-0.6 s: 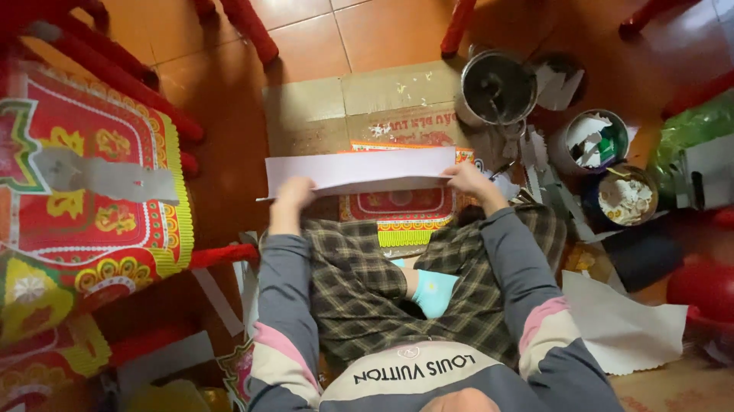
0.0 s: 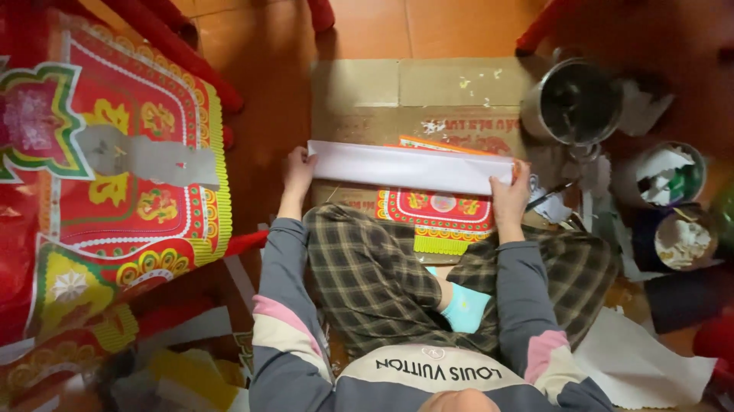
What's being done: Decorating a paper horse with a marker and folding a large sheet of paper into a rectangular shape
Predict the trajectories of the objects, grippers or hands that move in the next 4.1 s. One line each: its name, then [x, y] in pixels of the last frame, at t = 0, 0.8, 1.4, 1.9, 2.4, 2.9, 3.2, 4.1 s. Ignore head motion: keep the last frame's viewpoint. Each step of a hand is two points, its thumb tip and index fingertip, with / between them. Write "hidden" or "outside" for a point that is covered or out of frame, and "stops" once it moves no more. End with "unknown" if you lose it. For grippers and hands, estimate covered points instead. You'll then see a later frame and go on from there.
left hand: [316, 157]/[309, 155] [313, 160]/[313, 147] [312, 157]/[314, 142] [357, 171]/[356, 149] [357, 174]/[357, 147] [362, 177]/[356, 143] [361, 177]/[355, 144] [333, 176]/[325, 145]
right hand: [490, 180]/[514, 163] [495, 174]/[498, 168] [496, 169]/[505, 168] [497, 168]/[510, 164] [501, 167]/[511, 165] [499, 167]/[507, 166] [496, 167]/[499, 159] [454, 183]/[471, 160]

